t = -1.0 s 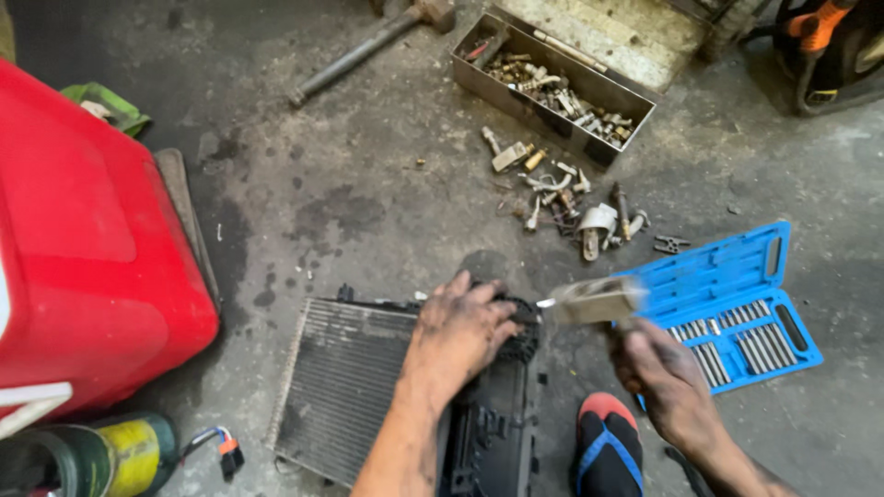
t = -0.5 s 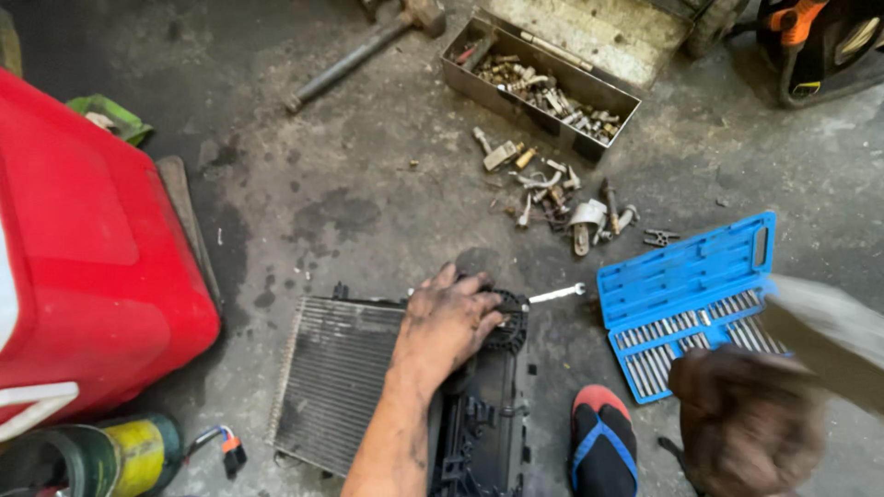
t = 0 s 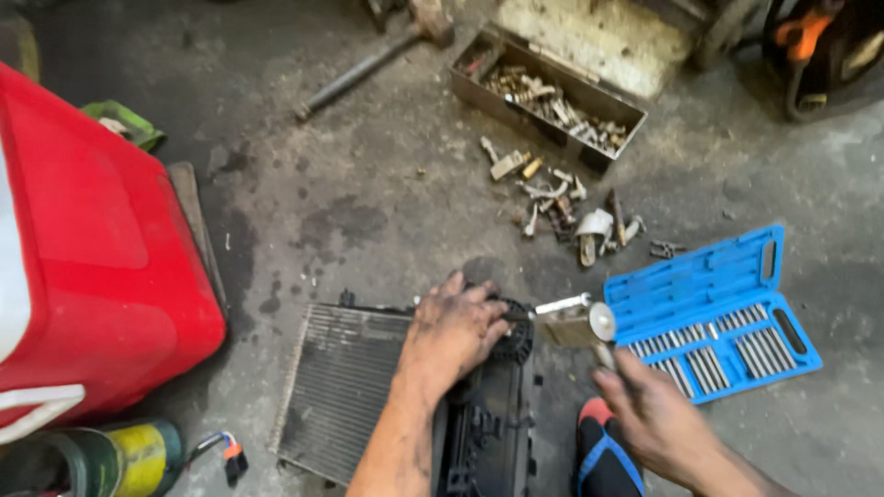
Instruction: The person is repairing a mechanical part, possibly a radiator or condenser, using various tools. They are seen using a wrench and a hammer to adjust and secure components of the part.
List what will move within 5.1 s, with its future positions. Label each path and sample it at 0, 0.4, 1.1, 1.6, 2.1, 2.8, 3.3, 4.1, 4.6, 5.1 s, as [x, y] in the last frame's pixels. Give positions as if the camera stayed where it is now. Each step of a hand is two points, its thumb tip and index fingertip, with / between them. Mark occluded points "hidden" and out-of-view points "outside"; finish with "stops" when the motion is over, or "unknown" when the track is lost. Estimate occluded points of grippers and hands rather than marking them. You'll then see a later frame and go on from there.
small steel hammer: [580, 329] [649, 325] [626, 335] [656, 334] [707, 345] [801, 415] [575, 347] [623, 312] [729, 331] [634, 319]
right hand: [610, 376]/[610, 377] [656, 372]/[637, 382] [638, 388]/[639, 382] [677, 414]/[675, 385] [685, 418]/[687, 387] [611, 402]/[612, 391] [582, 403]/[580, 393] [666, 383]/[643, 384] [720, 405]/[685, 401] [786, 449]/[732, 438]

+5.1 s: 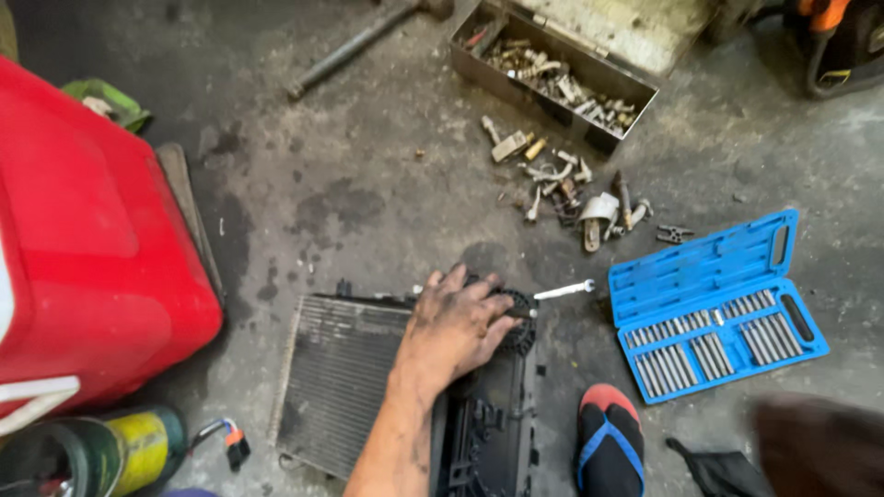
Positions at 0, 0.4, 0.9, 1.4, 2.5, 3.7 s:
small steel hammer: [648, 316] [599, 307] [560, 299] [544, 248] stops
small silver wrench: [564, 290] [564, 290] [564, 290] [543, 297] [514, 325] [516, 318]
left hand: [507, 326]/[506, 303] [512, 328]/[507, 303] [510, 328]/[506, 304] [511, 325]/[508, 301] [511, 324]/[508, 300] [517, 312]/[527, 283]
right hand: [803, 450]/[744, 436] [812, 433]/[744, 424] [590, 292]/[593, 324] [567, 307]/[558, 295] [546, 355]/[528, 358] [544, 340]/[532, 339]

